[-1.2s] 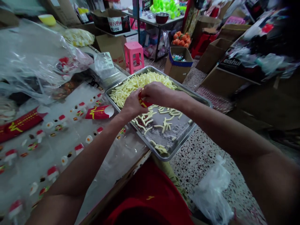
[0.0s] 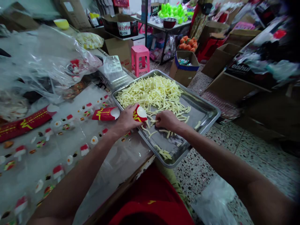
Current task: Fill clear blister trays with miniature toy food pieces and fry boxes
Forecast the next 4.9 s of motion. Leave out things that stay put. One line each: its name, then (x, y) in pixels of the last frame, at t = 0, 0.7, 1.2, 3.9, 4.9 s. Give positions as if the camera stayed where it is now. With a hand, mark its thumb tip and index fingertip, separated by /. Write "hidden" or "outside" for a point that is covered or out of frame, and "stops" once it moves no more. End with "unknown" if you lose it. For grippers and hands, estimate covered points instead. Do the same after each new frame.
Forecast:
red toy fry box: (140, 114) (147, 102) (132, 106) outside outside
left hand: (142, 123)/(139, 105) (151, 110)/(149, 91) (140, 114)/(131, 95) outside outside
right hand: (159, 123)/(158, 122) (150, 103)/(146, 104) (149, 123)/(156, 120) unknown

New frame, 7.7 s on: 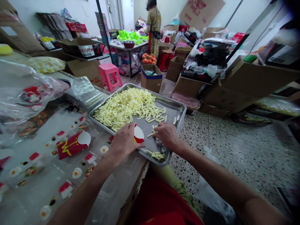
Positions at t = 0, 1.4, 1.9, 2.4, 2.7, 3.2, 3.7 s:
red toy fry box: (138, 134) (149, 126) (150, 129) (151, 129) (141, 126) (132, 127) (140, 132)
left hand: (143, 145)/(136, 126) (155, 136)/(151, 116) (155, 136)/(149, 120) (153, 134)/(150, 120) (148, 131)/(139, 116) (140, 132)/(130, 116) (147, 138)/(139, 121)
right hand: (153, 134)/(155, 133) (165, 120)/(161, 119) (162, 122)/(161, 121) (152, 131)/(153, 136) (151, 115)/(148, 115) (152, 120)/(152, 121) (155, 124)/(154, 126)

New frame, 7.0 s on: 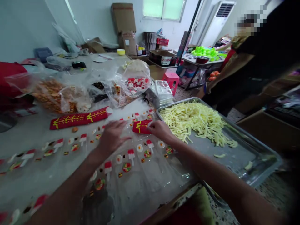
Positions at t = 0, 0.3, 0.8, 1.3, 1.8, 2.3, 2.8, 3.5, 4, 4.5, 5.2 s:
red toy fry box: hidden (151, 122) (183, 124) (209, 137) (215, 145) (220, 158) (221, 165) (212, 152) (211, 150) (207, 151) (205, 145)
short stack of red fry boxes: (143, 127) (145, 124) (148, 119) stops
left hand: (129, 135)/(127, 122) (155, 130)/(157, 118) (180, 134)/(185, 117) (211, 144)/(215, 124) (221, 154)/(217, 132) (218, 161)/(217, 148) (220, 166)/(228, 153) (215, 159)/(213, 140) (213, 156)/(211, 141) (208, 155)/(207, 137) (215, 155)/(207, 134)
right hand: (148, 127)/(151, 130) (152, 124)/(152, 125) (181, 132)/(179, 133) (236, 141)/(233, 137) (248, 144)/(245, 143) (225, 154)/(224, 156) (228, 159)/(228, 158) (229, 146)/(228, 147) (214, 151)/(215, 155) (214, 150)/(211, 152) (233, 147)/(223, 142)

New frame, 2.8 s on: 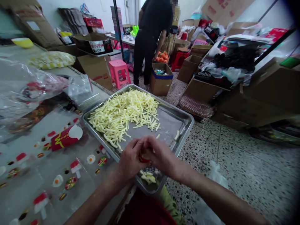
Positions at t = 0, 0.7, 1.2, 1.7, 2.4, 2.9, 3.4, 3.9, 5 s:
red toy fry box: (144, 157) (141, 145) (142, 142) (134, 148) (128, 144) (114, 149) (112, 159) (106, 168) outside
left hand: (146, 157)/(148, 141) (143, 151)/(140, 131) (144, 147)/(141, 132) (136, 150)/(132, 133) (138, 150)/(129, 130) (126, 155)/(114, 133) (125, 166)/(114, 142) (120, 176)/(106, 151) outside
right hand: (146, 150)/(145, 149) (158, 127)/(159, 129) (143, 141)/(145, 145) (139, 143)/(139, 145) (159, 128)/(152, 127) (154, 133)/(152, 135) (159, 141)/(158, 143) (139, 155)/(137, 155) outside

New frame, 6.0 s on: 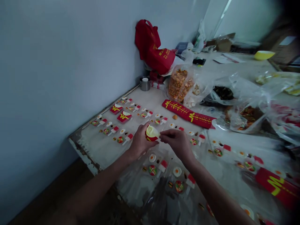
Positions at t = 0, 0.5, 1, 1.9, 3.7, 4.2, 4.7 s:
red toy fry box: (151, 133) (149, 136) (140, 128) (147, 128) hidden hidden hidden
left hand: (158, 142)/(151, 122) (151, 142)/(150, 125) (145, 136)/(140, 118) (150, 135)/(145, 116) unknown
right hand: (162, 134)/(161, 133) (150, 135)/(145, 127) (144, 131)/(145, 126) (146, 123)/(150, 121) (261, 194)/(253, 190) outside outside

